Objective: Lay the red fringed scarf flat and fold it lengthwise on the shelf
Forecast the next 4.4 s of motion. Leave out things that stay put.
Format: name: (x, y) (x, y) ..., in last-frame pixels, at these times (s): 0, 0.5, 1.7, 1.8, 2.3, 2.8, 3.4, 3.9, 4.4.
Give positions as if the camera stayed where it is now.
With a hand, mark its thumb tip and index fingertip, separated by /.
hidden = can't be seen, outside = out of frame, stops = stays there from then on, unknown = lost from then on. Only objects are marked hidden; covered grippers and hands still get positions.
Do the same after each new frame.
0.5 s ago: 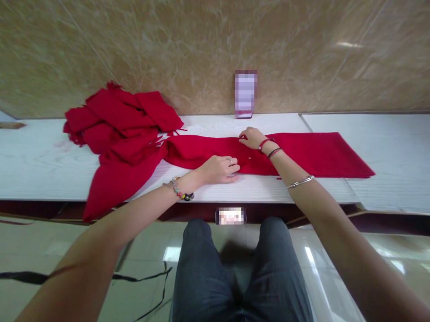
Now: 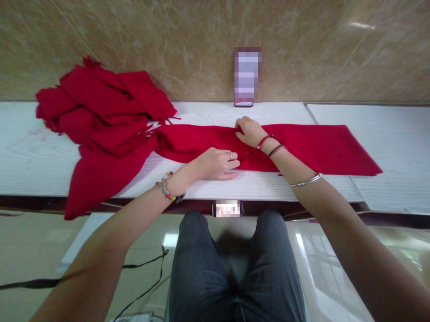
red fringed scarf: (215, 138) (209, 138) (206, 139) (205, 139) (204, 141) (204, 141) (204, 141) (201, 139) (200, 143)
left hand: (239, 173)/(232, 167) (237, 169)/(233, 166) (235, 166)/(232, 166) (234, 166)/(232, 167) (230, 164)/(232, 166) (230, 164)/(233, 167) (231, 166)/(231, 168) (227, 173)/(230, 167) (216, 182)/(219, 173)
right hand: (237, 133)/(235, 129) (235, 131)/(229, 127) (236, 138)/(236, 140) (237, 134)/(237, 136) (232, 127)/(231, 129) (238, 129)/(235, 125) (225, 125)/(225, 122) (227, 134)/(224, 135) (230, 126)/(228, 128)

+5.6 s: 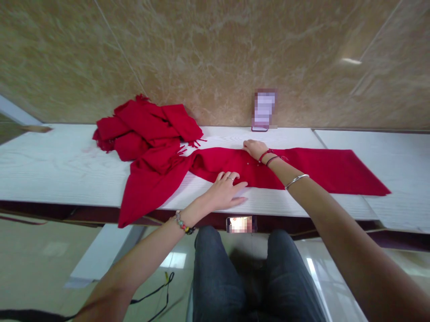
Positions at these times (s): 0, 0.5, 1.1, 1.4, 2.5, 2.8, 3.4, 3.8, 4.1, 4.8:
red fringed scarf: (223, 160) (237, 159) (244, 164) (247, 162) (246, 160) (245, 161) (246, 169) (244, 167) (244, 167) (235, 165)
left hand: (245, 199)/(245, 185) (229, 178)/(243, 175) (230, 170)/(239, 166) (239, 180)/(242, 166) (229, 170)/(233, 168) (220, 168)/(225, 166) (220, 166)/(223, 169) (208, 178)/(216, 164) (234, 171)/(233, 159) (187, 165)/(188, 148)
right hand: (243, 148)/(243, 149) (257, 178)/(251, 168) (268, 183)/(255, 179) (273, 180)/(256, 173) (271, 175)/(262, 170) (301, 180)/(292, 165) (301, 179)/(293, 166) (306, 184)/(296, 171) (306, 185)/(297, 171) (317, 183)/(309, 168)

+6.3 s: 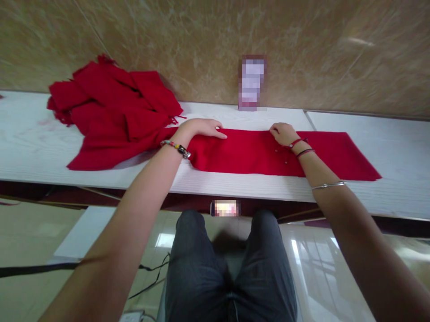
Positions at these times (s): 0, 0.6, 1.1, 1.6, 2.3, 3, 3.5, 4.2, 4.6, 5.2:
red fringed scarf: (218, 153) (219, 150) (219, 149) (218, 148) (218, 159) (215, 136) (212, 138) (214, 133) stops
left hand: (225, 137)/(222, 135) (219, 128)/(218, 128) (211, 128)/(208, 132) (209, 132)/(212, 125) (232, 147)/(235, 147) (228, 158)/(227, 155) (216, 161)/(231, 160) (228, 154)/(231, 153) (221, 151)/(231, 151) (220, 150)/(229, 147)
right hand: (271, 130)/(268, 134) (277, 124)/(272, 128) (277, 126)/(273, 129) (275, 131)/(270, 131) (277, 133)/(270, 133) (251, 181)/(243, 176) (260, 170)/(247, 167) (261, 162)/(255, 162) (263, 160)/(256, 160) (268, 156)/(262, 156)

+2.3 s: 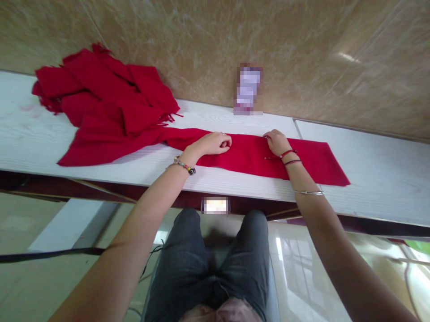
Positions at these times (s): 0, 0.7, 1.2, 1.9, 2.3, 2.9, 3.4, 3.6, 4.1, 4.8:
red fringed scarf: (212, 158) (211, 138) (208, 139) (209, 135) (208, 136) (207, 136) (208, 140) (209, 141) (212, 136) (209, 149)
left hand: (226, 148)/(228, 149) (221, 159)/(221, 156) (210, 161)/(224, 161) (221, 155)/(224, 154) (215, 152)/(224, 152) (215, 151)/(223, 148) (201, 136)/(209, 131) (192, 139)/(200, 133) (158, 110)/(166, 103) (129, 115)/(139, 105)
right hand: (268, 138)/(262, 138) (241, 182)/(234, 176) (250, 172)/(239, 169) (251, 164)/(246, 164) (253, 163)/(247, 163) (258, 160)/(252, 159) (258, 158)/(254, 159) (258, 158)/(254, 159) (258, 159)/(255, 158) (251, 168)/(242, 161)

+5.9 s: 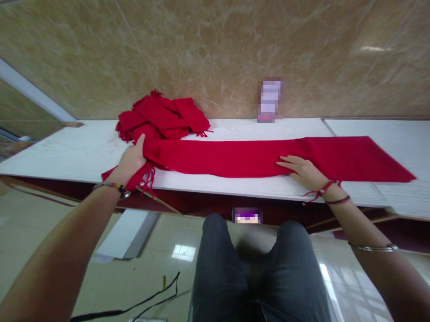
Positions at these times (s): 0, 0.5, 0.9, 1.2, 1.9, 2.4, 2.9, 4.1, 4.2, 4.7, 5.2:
right hand: (290, 171)/(276, 164) (290, 172)/(276, 164) (285, 173)/(272, 168) (278, 177)/(269, 169) (279, 176)/(270, 176) (279, 177)/(271, 179) (282, 178)/(273, 178) (283, 178)/(274, 180) (277, 176)/(269, 175) (255, 171)/(253, 158) (243, 157)/(243, 147)

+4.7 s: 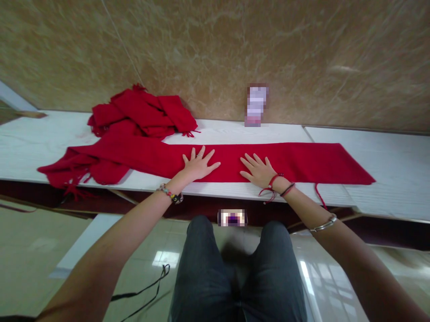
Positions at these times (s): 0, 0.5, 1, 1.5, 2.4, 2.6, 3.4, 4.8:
left hand: (220, 164)/(213, 152) (226, 154)/(221, 146) (225, 155)/(218, 146) unknown
right hand: (240, 174)/(239, 161) (229, 160)/(229, 150) (272, 154)/(278, 146) (268, 155)/(268, 146) (305, 150)/(305, 141) (276, 164)/(272, 154) (263, 169)/(261, 157) (314, 159)/(310, 152)

